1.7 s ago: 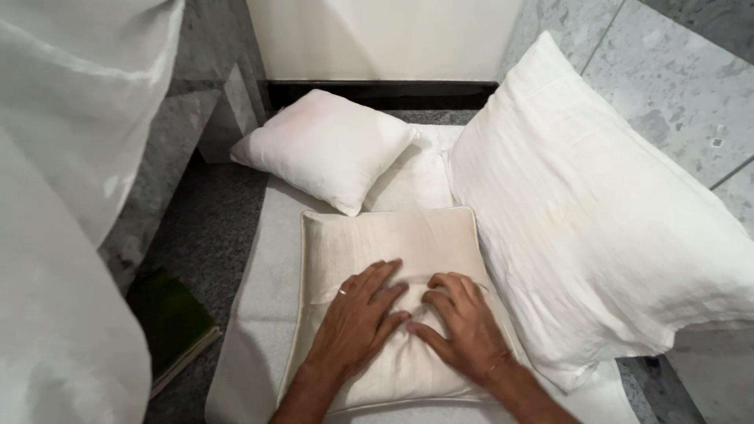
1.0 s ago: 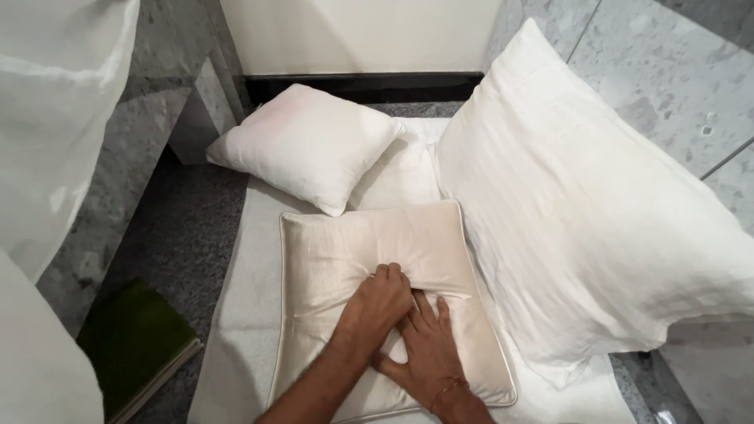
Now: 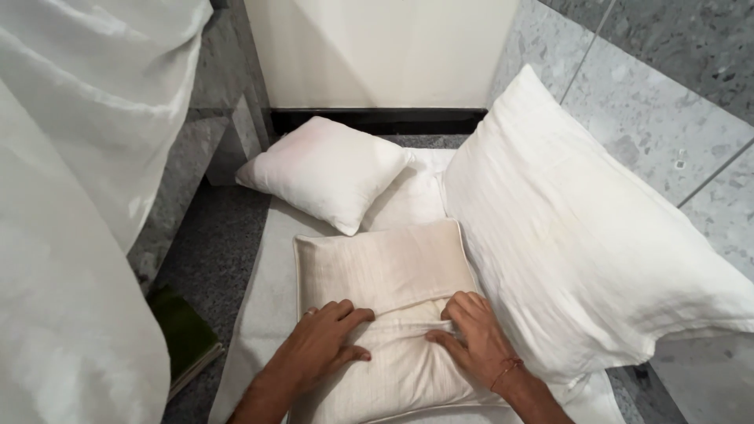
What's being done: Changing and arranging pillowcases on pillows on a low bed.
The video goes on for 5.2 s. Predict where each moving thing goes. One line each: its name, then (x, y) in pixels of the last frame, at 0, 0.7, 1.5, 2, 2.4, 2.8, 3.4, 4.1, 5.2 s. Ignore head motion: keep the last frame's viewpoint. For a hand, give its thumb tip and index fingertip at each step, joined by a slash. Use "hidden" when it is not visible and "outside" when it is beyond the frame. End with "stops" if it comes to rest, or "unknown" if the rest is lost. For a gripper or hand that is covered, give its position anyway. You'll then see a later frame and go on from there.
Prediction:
left hand: (373, 362)/(368, 319) (365, 310)/(356, 310) (382, 311)/(366, 309) (436, 304)/(444, 288) (431, 324)/(437, 321) (387, 323)/(388, 300) (381, 328)/(379, 307) (378, 333)/(377, 318) (364, 299)/(354, 307)
right hand: (427, 336)/(447, 323) (426, 309)/(440, 305) (454, 314)/(465, 313) (427, 353)/(459, 318) (418, 358)/(448, 316) (416, 361)/(452, 300) (442, 314)/(445, 305) (449, 325)/(447, 311) (437, 301)/(445, 301)

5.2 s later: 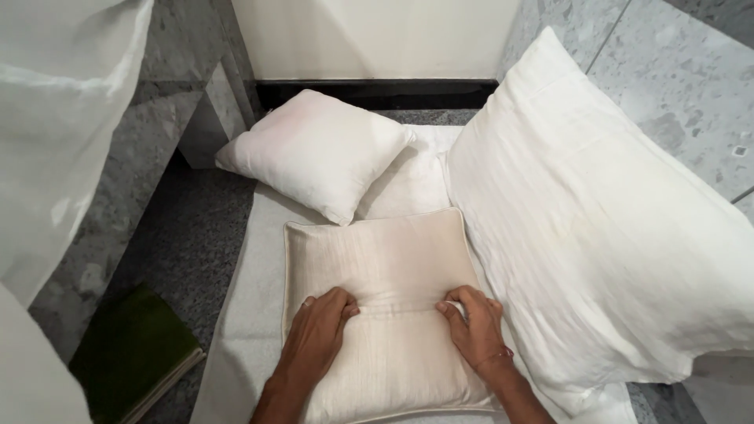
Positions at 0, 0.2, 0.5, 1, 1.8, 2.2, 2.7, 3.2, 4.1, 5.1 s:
green and purple cushion with beige back: (384, 311) (387, 309) (387, 316) (401, 300) (369, 334) (381, 329) (375, 335) (373, 323) (378, 313) (390, 279)
left hand: (356, 305)/(346, 313) (350, 311)/(337, 311) (335, 318)/(316, 318) (328, 328)/(320, 317) (270, 355)/(246, 321) (308, 327)/(275, 306) outside/(375, 338) (296, 313)/(275, 317) (355, 367)/(332, 316) (376, 279)/(332, 242)
right hand: (439, 303)/(449, 304) (446, 305)/(458, 306) (457, 304)/(500, 297) (448, 251)/(468, 265) (430, 411)/(423, 394) (423, 422)/(440, 419) (434, 372)/(459, 334) (469, 307)/(493, 285) (408, 335)/(445, 289) (421, 270)/(435, 234)

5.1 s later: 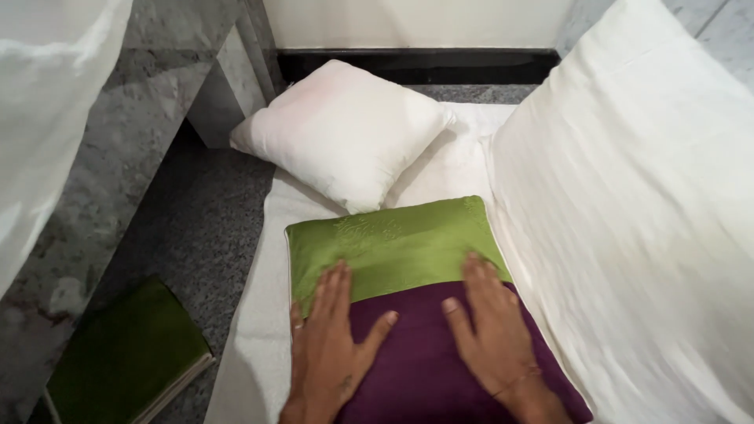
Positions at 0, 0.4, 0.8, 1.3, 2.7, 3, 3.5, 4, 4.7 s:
green and purple cushion with beige back: (410, 312) (398, 310) (400, 306) (396, 309) (401, 340) (391, 347) (396, 346) (403, 345) (396, 337)
left hand: (394, 313)/(344, 263) (387, 326)/(368, 278) (390, 331)/(369, 285) (388, 324)/(365, 277) outside/(360, 342) outside/(326, 351) outside/(351, 369) outside/(333, 366) outside/(297, 353)
right hand: (448, 303)/(465, 258) (375, 290)/(378, 246) (365, 269)/(378, 234) (431, 279)/(454, 245) (451, 413)/(499, 329) outside/(520, 358) outside/(446, 398) outside/(509, 379) (470, 330)/(483, 328)

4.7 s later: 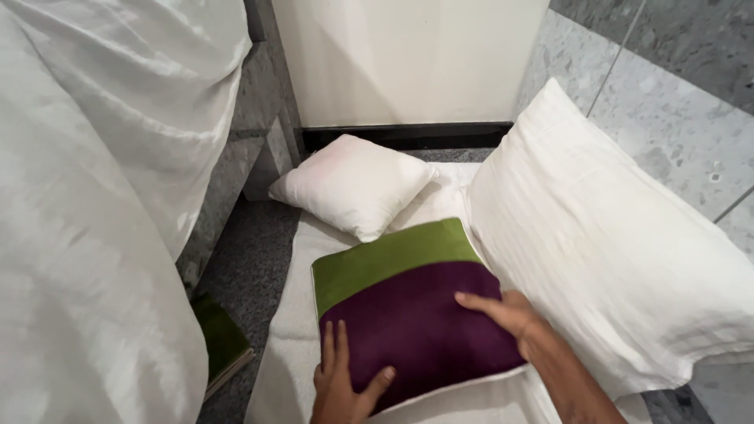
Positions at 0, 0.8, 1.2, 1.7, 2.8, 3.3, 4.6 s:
green and purple cushion with beige back: (410, 309) (412, 339) (399, 339) (399, 344) (399, 342) (395, 336) (393, 326)
left hand: (392, 368)/(337, 324) (287, 395)/(299, 386) (374, 355)/(353, 322) (400, 371)/(386, 350) (396, 340)/(381, 314) (357, 317)/(316, 298) (394, 309)/(363, 279)
right hand: (462, 298)/(475, 306) (488, 406)/(466, 381) outside/(465, 405) (441, 355)/(443, 335) (412, 332)/(419, 307) (440, 315)/(459, 289) (405, 266)/(404, 252)

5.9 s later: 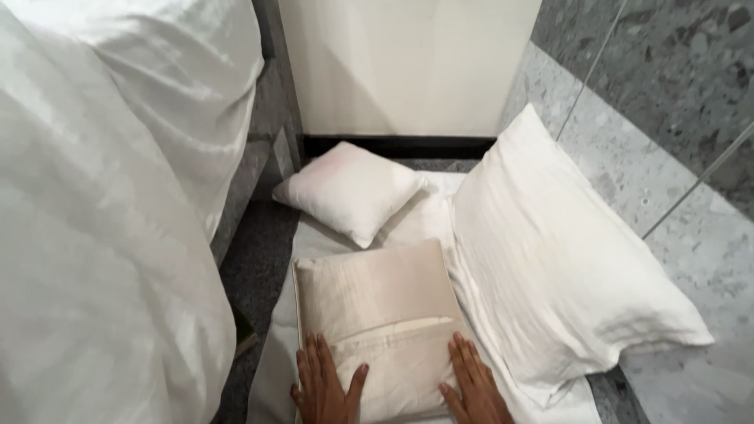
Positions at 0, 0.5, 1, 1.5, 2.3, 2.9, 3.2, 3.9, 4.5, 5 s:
green and purple cushion with beige back: (382, 327) (379, 321) (383, 326) (382, 329) (386, 325) (389, 319) (383, 317) (383, 322) (385, 224) (405, 306)
left hand: (365, 364)/(317, 336) (366, 362)/(315, 336) (369, 360)/(317, 334) (401, 407)/(335, 332) (379, 415)/(342, 335) (355, 400)/(346, 323) (394, 376)/(338, 322) (330, 341)/(297, 346) (310, 294)/(337, 291) (287, 299)/(322, 289)
right hand: (443, 383)/(455, 341) (437, 379)/(452, 340) (442, 382)/(457, 344) (442, 382)/(456, 340) (444, 380)/(458, 339) (437, 384)/(457, 335) (434, 379)/(454, 333) (465, 328)/(475, 338) (469, 261)/(470, 259) (496, 265)/(499, 258)

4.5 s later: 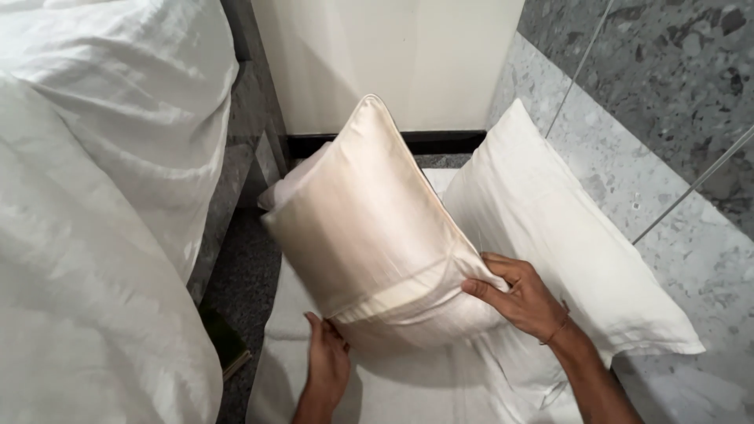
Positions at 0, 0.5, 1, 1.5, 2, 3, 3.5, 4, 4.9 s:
green and purple cushion with beige back: (379, 241) (404, 322) (413, 336) (414, 324) (477, 261) (485, 235) (478, 239) (476, 235) (488, 249)
folded green pillowcase: (226, 346) (226, 346) (226, 346) (226, 346) (226, 346) (226, 346) (226, 346) (297, 346) (402, 347)
left hand: (307, 315)/(335, 307) (284, 322)/(319, 308) (330, 354)/(340, 336) (337, 345)/(339, 337) (385, 358)/(371, 345) (346, 362)/(335, 348) unknown
right hand: (465, 283)/(467, 279) (494, 278)/(496, 268) (489, 323)/(479, 297) (463, 317)/(485, 317) (492, 221)/(515, 201) (481, 244)/(496, 199) (464, 257)/(462, 223) (463, 269)/(460, 233) (387, 346)/(405, 285)

